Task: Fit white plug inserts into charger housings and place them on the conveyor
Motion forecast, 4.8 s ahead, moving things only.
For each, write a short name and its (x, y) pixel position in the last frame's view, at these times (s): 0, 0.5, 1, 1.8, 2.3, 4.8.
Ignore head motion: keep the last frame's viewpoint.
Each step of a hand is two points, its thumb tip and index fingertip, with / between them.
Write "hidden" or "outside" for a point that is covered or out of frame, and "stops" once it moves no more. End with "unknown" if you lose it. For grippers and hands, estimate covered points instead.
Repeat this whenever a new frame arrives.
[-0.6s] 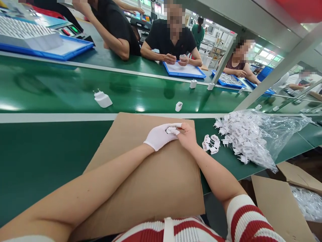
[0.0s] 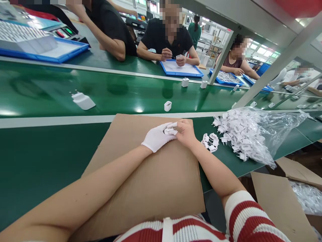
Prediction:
white charger housing: (170, 131) (167, 133) (127, 103) outside stops
white charger housing: (168, 106) (168, 106) (168, 106) (157, 110) (177, 135) (81, 103)
white plug insert: (172, 130) (170, 132) (126, 100) outside stops
white plug insert: hidden hidden (213, 135) (191, 125) (185, 128) (73, 97)
left hand: (175, 134)/(175, 126) (170, 135)/(164, 134) (136, 106)/(129, 108) (152, 112)/(152, 108) (178, 137)/(176, 131) (165, 115)/(157, 105)

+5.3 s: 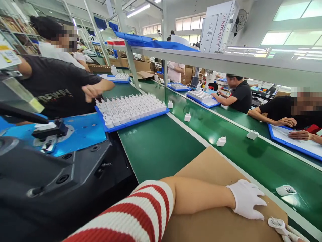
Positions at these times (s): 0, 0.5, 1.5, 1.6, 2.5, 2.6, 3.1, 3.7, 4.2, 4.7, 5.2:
white charger housing: (285, 190) (285, 190) (292, 187) (304, 206) outside outside outside (290, 225) (254, 184) (227, 153) (227, 153)
white charger housing: hidden outside outside outside outside outside outside outside outside (268, 173) (265, 216)
white plug insert: hidden (293, 229) outside outside hidden outside outside (291, 223) (255, 182) (227, 150) (227, 150)
white plug insert: hidden hidden hidden hidden hidden hidden hidden outside outside outside (287, 234)
left hand: (267, 222)/(267, 206) (265, 222)/(268, 215) (261, 175)/(260, 171) (261, 183)/(260, 181) (265, 232)/(260, 220) (267, 233)/(259, 222) (270, 233)/(267, 224) (261, 199)/(252, 192) (256, 156)/(242, 142) (256, 175)/(257, 164) (265, 227)/(259, 210)

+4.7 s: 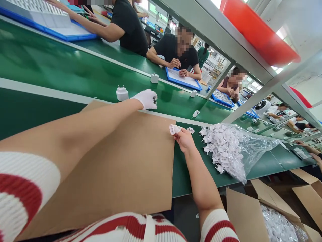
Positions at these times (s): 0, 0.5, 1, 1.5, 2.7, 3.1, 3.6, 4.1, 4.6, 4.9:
white charger housing: (154, 100) (154, 127) (152, 127) (151, 128) (153, 128) (155, 129) (158, 129) (115, 92) (99, 89) (99, 89)
white charger housing: (196, 114) (196, 114) (196, 114) (196, 114) (196, 114) (196, 114) (196, 114) (196, 114) (130, 92) (149, 105)
white plug insert: (174, 130) (169, 129) (157, 127) (161, 125) (157, 128) (157, 128) (160, 128) (114, 87) (97, 82) (97, 82)
white plug insert: hidden hidden (188, 129) (188, 129) (188, 129) (188, 129) (188, 129) (188, 130) (170, 130) (170, 131)
left hand: (156, 109)/(156, 101) (162, 134)/(160, 129) (166, 134)/(161, 132) (158, 124)/(162, 123) (165, 134)/(155, 135) (165, 134)/(159, 136) (165, 134)/(161, 133) (127, 93)/(117, 95) (140, 101)/(140, 95) (155, 110)/(156, 106)
right hand: (172, 127)/(172, 128) (172, 131)/(170, 127) (168, 132)/(162, 128) (167, 125)/(170, 123) (169, 132)/(162, 128) (171, 134)/(165, 132) (167, 132)/(163, 129) (189, 131)/(189, 129) (168, 129)/(170, 126) (168, 129)/(172, 124)

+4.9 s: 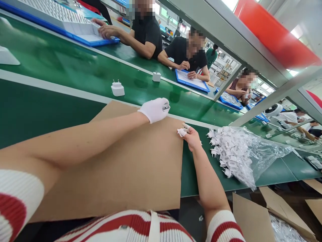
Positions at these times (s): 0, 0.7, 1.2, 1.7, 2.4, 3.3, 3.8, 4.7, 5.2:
white charger housing: (166, 107) (167, 128) (163, 126) (166, 120) (112, 76) stops
white charger housing: hidden (220, 119) (220, 119) (220, 119) (220, 119) (220, 119) (220, 119) (200, 115) (179, 127)
white plug insert: (182, 132) (176, 128) (168, 128) (169, 119) (112, 72) stops
white plug insert: (198, 142) (198, 142) (198, 142) (198, 142) (187, 130) (175, 129) (177, 133) (180, 133) (192, 129)
left hand: (167, 111)/(167, 107) (173, 137)/(172, 132) (174, 135)/(175, 133) (170, 125)/(168, 125) (166, 111)/(162, 108) (174, 130)/(172, 124) (169, 120)/(168, 125) (194, 116)/(194, 114) (169, 131)/(173, 130)
right hand: (179, 130)/(181, 125) (177, 129)/(177, 125) (176, 132)/(175, 136) (176, 132)/(181, 120) (187, 131)/(183, 127) (175, 131)/(177, 127) (170, 134)/(170, 130) (172, 136)/(170, 134) (180, 127)/(182, 125)

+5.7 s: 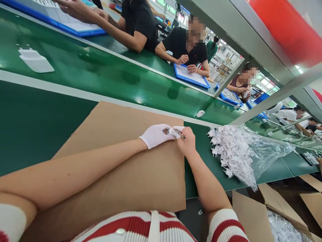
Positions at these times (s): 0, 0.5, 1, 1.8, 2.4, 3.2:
white charger housing: (170, 132) (177, 135) (180, 113) (167, 104) stops
white charger housing: (200, 114) (200, 114) (200, 114) (181, 108) (169, 129) (170, 131)
white plug insert: (175, 133) (180, 135) (180, 110) (168, 99) stops
white plug insert: hidden hidden (208, 135) (190, 132) (185, 135) (174, 132)
left hand: (176, 137)/(173, 133) (174, 137)/(174, 132) (168, 110)/(162, 112) (177, 113)/(183, 113) (173, 135)/(171, 133) (174, 138)/(169, 134)
right hand: (177, 133)/(173, 132) (178, 136)/(175, 136) (207, 134)/(208, 130) (183, 132)/(186, 129) (181, 134)/(182, 133) (178, 137)/(171, 128)

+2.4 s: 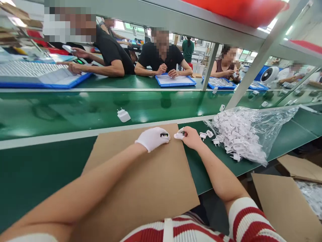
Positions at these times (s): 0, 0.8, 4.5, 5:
white charger housing: (165, 136) (165, 137) (120, 113) hidden
white charger housing: (222, 108) (222, 108) hidden (163, 135)
white plug insert: (179, 136) (168, 136) (116, 110) hidden
white plug insert: hidden hidden (183, 128) (176, 131)
right hand: (177, 137)/(177, 135) (174, 140)/(164, 134) (181, 129)/(182, 126) (173, 131)/(175, 127)

